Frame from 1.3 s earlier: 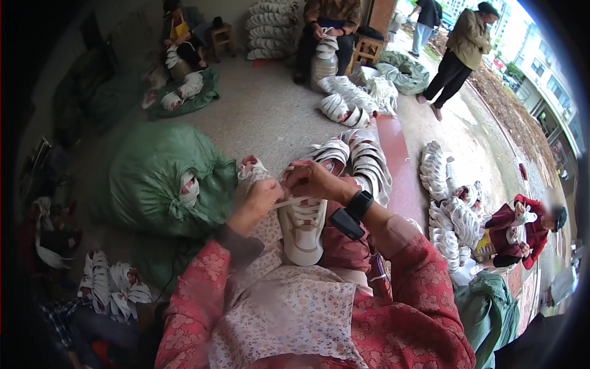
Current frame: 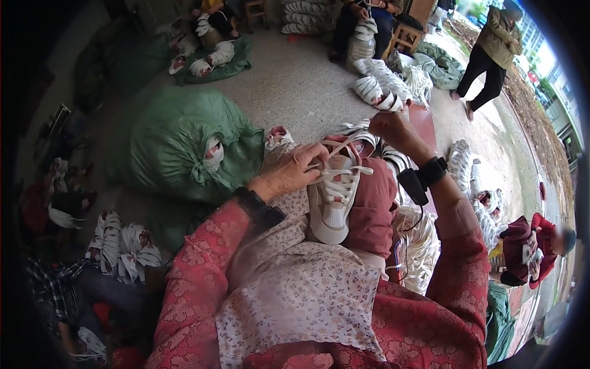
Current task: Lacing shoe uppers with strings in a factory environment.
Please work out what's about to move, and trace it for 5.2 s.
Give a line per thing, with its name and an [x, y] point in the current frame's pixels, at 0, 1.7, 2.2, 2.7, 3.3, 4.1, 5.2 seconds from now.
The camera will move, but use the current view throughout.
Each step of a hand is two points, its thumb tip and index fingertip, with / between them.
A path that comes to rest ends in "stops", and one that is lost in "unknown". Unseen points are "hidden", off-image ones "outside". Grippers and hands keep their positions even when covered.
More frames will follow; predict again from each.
white sneaker with pink lining: [334, 196] [331, 193] [324, 195] [271, 141] [255, 153] hidden hidden
white sneaker with pink lining: hidden hidden hidden [329, 194] [348, 184] [333, 184] [327, 194]
white flat shoelace: [338, 175] [335, 171] [326, 176] [252, 121] [230, 132] hidden hidden
left hand: [320, 175]/[323, 158] [313, 146]/[309, 147] [327, 148]/[327, 148] [280, 110]/[303, 122] [255, 100]/[281, 112] [320, 161]/[321, 161] [332, 164]/[335, 141]
right hand: [375, 132]/[370, 125] [384, 157]/[374, 160] [363, 143]/[349, 151] [364, 158]/[349, 165] [382, 158]/[373, 153] [359, 155]/[360, 148] [419, 199]/[413, 198]

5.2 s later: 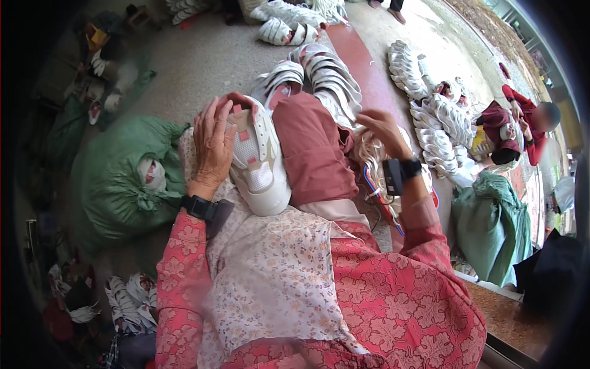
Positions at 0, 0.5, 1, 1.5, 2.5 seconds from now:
white flat shoelace: hidden hidden [378, 105] [237, 180] [262, 164]
left hand: [237, 127]/[229, 103] [248, 132]/[241, 111] [270, 134]/[269, 99] [205, 161]/[240, 155] [105, 232]/[104, 225]
right hand: [360, 117]/[355, 117] [391, 149]/[392, 151] [392, 80]/[399, 97] [290, 168]/[294, 177] [479, 110]/[475, 103]

